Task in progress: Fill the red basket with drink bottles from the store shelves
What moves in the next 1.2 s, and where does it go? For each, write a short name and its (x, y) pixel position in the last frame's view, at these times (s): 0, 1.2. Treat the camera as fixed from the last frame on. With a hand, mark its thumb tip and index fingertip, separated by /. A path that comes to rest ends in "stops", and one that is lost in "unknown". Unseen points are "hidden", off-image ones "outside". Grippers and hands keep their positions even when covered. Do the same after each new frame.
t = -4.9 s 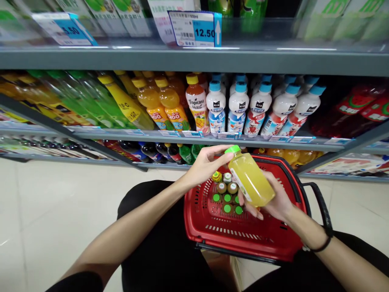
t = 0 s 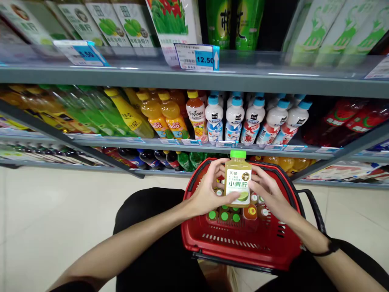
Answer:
green-capped lime juice bottle: (238, 179) (241, 193)
left hand: (238, 197)/(230, 162) (226, 195)/(231, 183)
right hand: (248, 181)/(241, 166) (249, 197)/(242, 176)

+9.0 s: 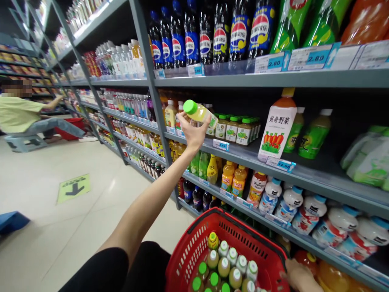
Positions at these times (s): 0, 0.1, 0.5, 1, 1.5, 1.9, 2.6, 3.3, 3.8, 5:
green-capped lime juice bottle: (200, 116) (203, 131) (247, 238) (246, 246) (246, 249) (245, 248) (244, 249) (243, 248) (244, 244) (236, 286)
left hand: (210, 115)/(191, 110) (217, 135)/(198, 123) (254, 251)/(249, 221) (246, 253)/(250, 229) (244, 256)/(249, 231) (243, 256)/(248, 232) (243, 258)/(246, 232) (239, 232)/(242, 230) (238, 230)/(242, 227) outside/(239, 284)

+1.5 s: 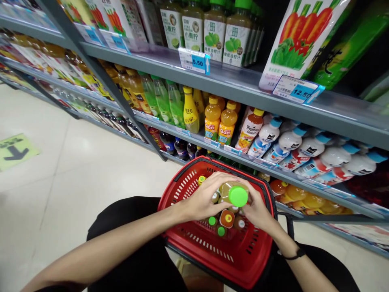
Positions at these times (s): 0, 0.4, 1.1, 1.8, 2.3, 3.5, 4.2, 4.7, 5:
green-capped lime juice bottle: (233, 195) (233, 195) (231, 195) (230, 195) (231, 191) (222, 214) (234, 239) stops
left hand: (233, 204)/(239, 182) (231, 204)/(238, 183) (231, 206)/(235, 184) (227, 184)/(230, 179) (226, 181)/(229, 176) (222, 224)/(225, 213) (242, 247)/(241, 238) (249, 251)/(248, 242) (238, 254)/(233, 255)
right hand: (234, 200)/(232, 178) (234, 200)/(231, 178) (233, 201)/(229, 178) (230, 208)/(229, 202) (233, 198)/(229, 195) (254, 186)/(247, 185) (264, 189)/(257, 186) (261, 190)/(255, 189) (258, 191)/(255, 192)

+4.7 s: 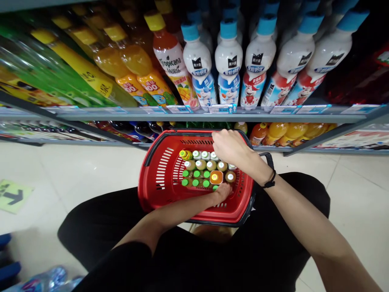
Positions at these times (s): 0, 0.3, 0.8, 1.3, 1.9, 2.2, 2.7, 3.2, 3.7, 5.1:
green-capped olive juice bottle: outside outside outside outside outside hidden (183, 163) (185, 172) (185, 171) (175, 165)
left hand: (239, 195)/(238, 189) (225, 202)/(221, 204) unknown
right hand: (220, 142)/(217, 143) (217, 143)/(219, 146) (221, 159)/(222, 162) (223, 156)/(222, 159) (219, 161)/(219, 161) (204, 152)/(198, 153) (158, 179)/(172, 149) (164, 172)/(170, 154) (162, 185)/(169, 158) (195, 172)/(196, 165)

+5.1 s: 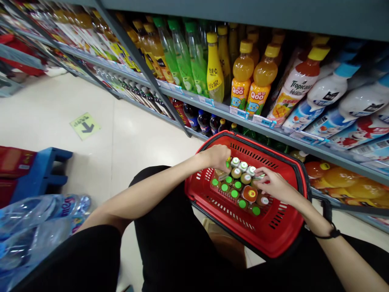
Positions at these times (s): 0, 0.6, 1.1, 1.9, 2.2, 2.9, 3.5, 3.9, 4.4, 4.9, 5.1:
green-capped lime juice bottle: outside outside outside outside outside hidden (265, 164) (267, 170) (262, 187) (261, 192) (261, 192)
left hand: (228, 170)/(224, 162) (226, 167)/(225, 162) (224, 169)/(223, 164) outside outside unknown
right hand: (253, 183)/(253, 175) (255, 186)/(254, 183) (255, 185)/(253, 183) (259, 184)/(256, 183) (263, 184)/(258, 181) (266, 187)/(262, 186) (280, 160)/(256, 156) (281, 167)/(261, 153) (270, 168)/(257, 181) (266, 171)/(251, 174) (269, 169)/(254, 178)

